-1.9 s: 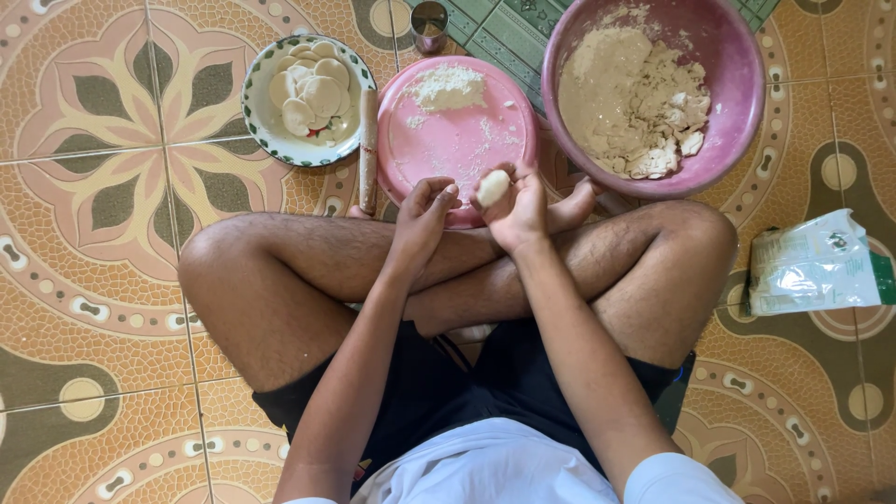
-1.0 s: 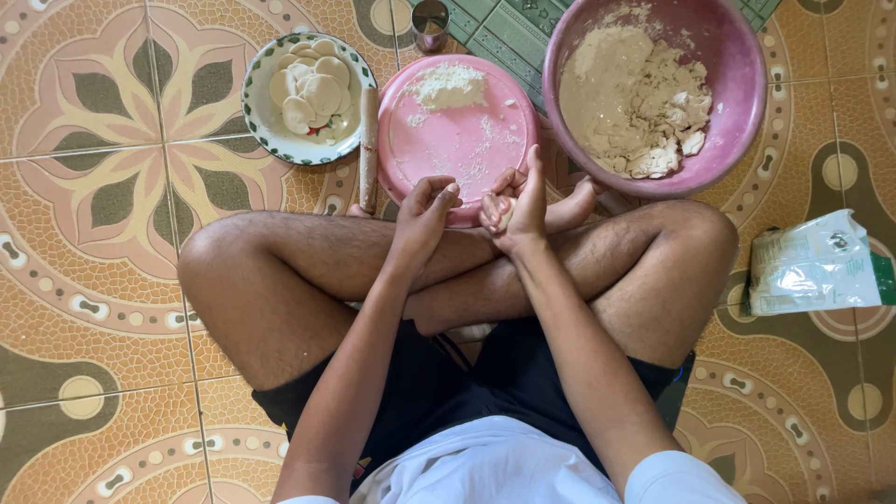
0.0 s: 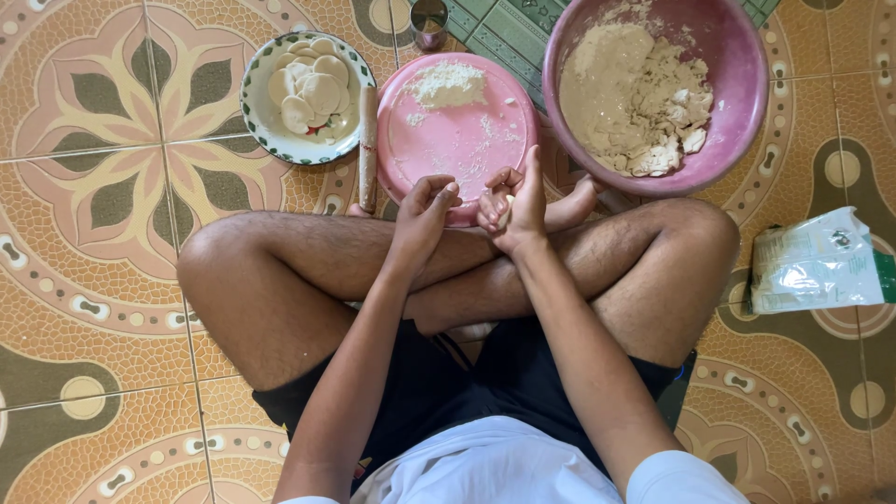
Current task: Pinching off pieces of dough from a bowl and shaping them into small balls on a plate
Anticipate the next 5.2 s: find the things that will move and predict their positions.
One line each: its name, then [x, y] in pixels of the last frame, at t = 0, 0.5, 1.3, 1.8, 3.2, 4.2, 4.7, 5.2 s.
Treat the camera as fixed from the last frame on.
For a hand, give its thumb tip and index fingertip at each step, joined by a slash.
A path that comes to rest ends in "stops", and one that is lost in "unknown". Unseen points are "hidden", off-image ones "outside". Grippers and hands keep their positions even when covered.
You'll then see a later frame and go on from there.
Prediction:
small white dough ball: [505, 204] [484, 182] [506, 204] [490, 179] [507, 189] [493, 180] [507, 206] [490, 184]
right hand: [545, 150]/[494, 184] [511, 157]/[500, 154] [550, 150]/[499, 185] [507, 151]/[502, 153] [521, 148]/[502, 158] [505, 154]/[494, 159] [549, 151]/[502, 179] [516, 152]/[501, 159]

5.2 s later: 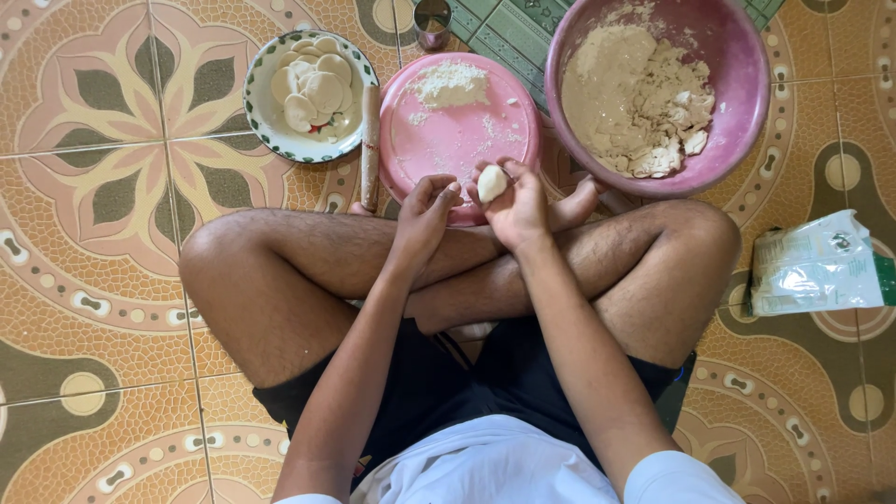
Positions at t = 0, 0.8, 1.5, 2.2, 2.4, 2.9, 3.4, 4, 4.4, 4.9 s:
small white dough ball: [491, 183] [508, 207] [499, 197] [498, 194] [505, 173] [507, 204] [491, 178] [517, 194] [494, 184] [501, 193]
right hand: [518, 152]/[503, 159] [543, 149]/[500, 182] [536, 146]/[503, 161] [539, 147]/[508, 160] [515, 150]/[506, 155] [538, 144]/[505, 175] [512, 153]/[502, 158] [555, 148]/[513, 175] [528, 151]/[502, 160] [523, 150]/[495, 171]

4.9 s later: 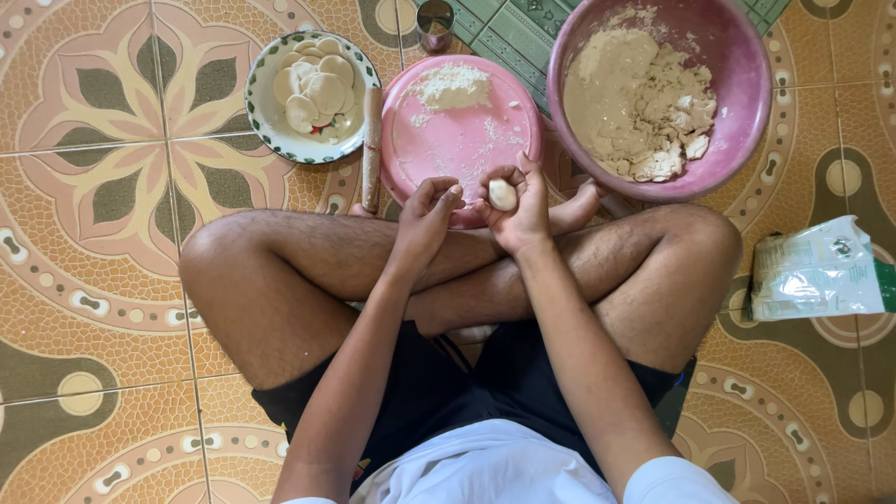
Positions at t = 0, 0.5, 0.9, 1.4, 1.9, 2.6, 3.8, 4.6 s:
right hand: [525, 151]/[497, 172] [544, 149]/[518, 194] [523, 149]/[498, 167] [555, 153]/[506, 182] [504, 157]/[503, 159] [539, 150]/[495, 186] [559, 153]/[502, 176] [546, 150]/[508, 181]

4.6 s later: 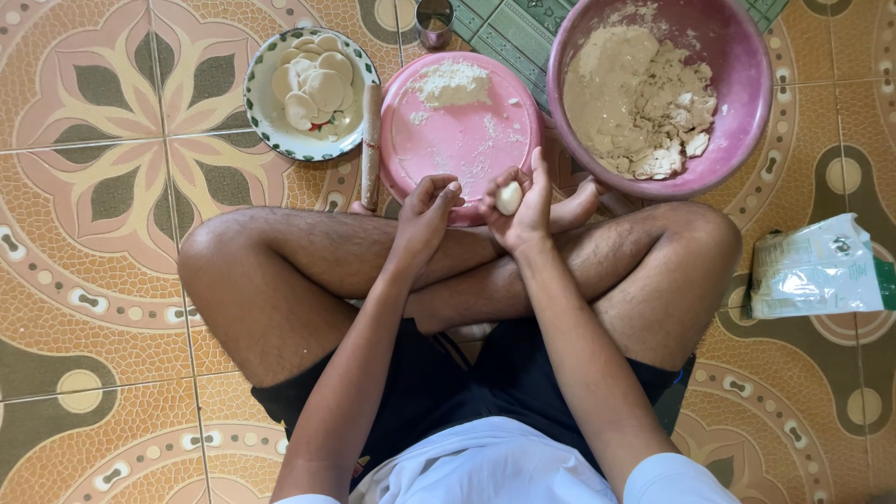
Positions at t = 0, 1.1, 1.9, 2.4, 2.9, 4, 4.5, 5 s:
right hand: [546, 149]/[507, 179] [525, 149]/[505, 168] [548, 150]/[513, 176] [530, 146]/[501, 167] [545, 146]/[520, 193] [531, 146]/[495, 184] [530, 145]/[507, 170] [519, 144]/[489, 163]

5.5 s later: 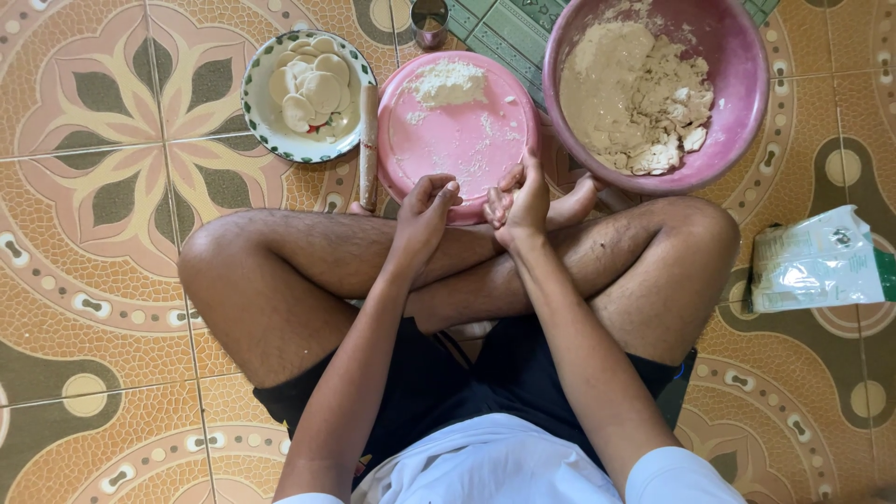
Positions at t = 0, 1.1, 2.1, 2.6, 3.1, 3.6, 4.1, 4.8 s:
small white dough ball: [501, 206] [518, 202] [509, 196] [501, 186] [503, 189] [505, 193] [503, 185] [486, 177]
right hand: [539, 147]/[508, 182] [550, 151]/[525, 193] [544, 145]/[517, 172] [532, 148]/[511, 157] [544, 144]/[505, 165] [535, 145]/[507, 178] [535, 143]/[500, 161] [506, 157]/[498, 158]

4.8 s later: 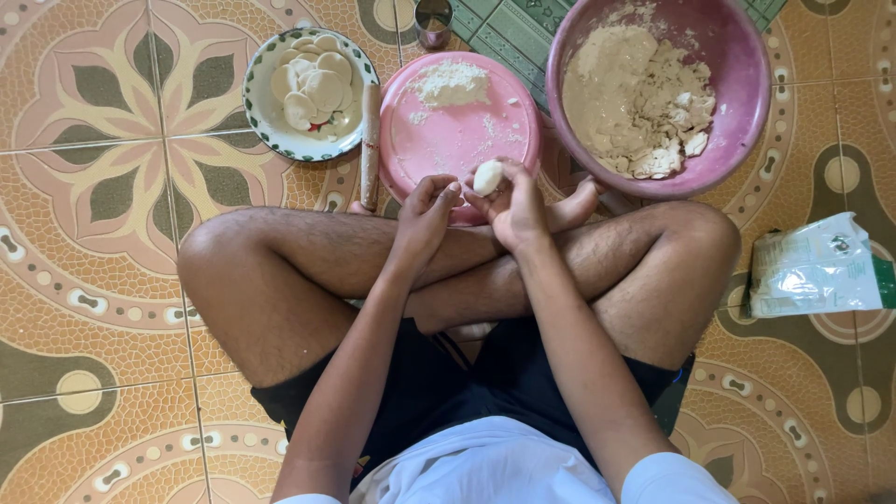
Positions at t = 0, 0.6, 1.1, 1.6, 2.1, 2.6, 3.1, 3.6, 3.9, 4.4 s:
small white dough ball: [487, 178] [511, 201] [507, 194] [504, 186] [507, 205] [499, 182] [494, 180] [490, 178] [499, 195] hidden
right hand: [507, 157]/[499, 158] [541, 147]/[508, 183] [545, 147]/[509, 172] [535, 146]/[496, 168] [539, 146]/[514, 190] [515, 149]/[488, 167] [540, 150]/[515, 196] [504, 163]/[501, 163] [527, 151]/[497, 167] [539, 149]/[515, 191]

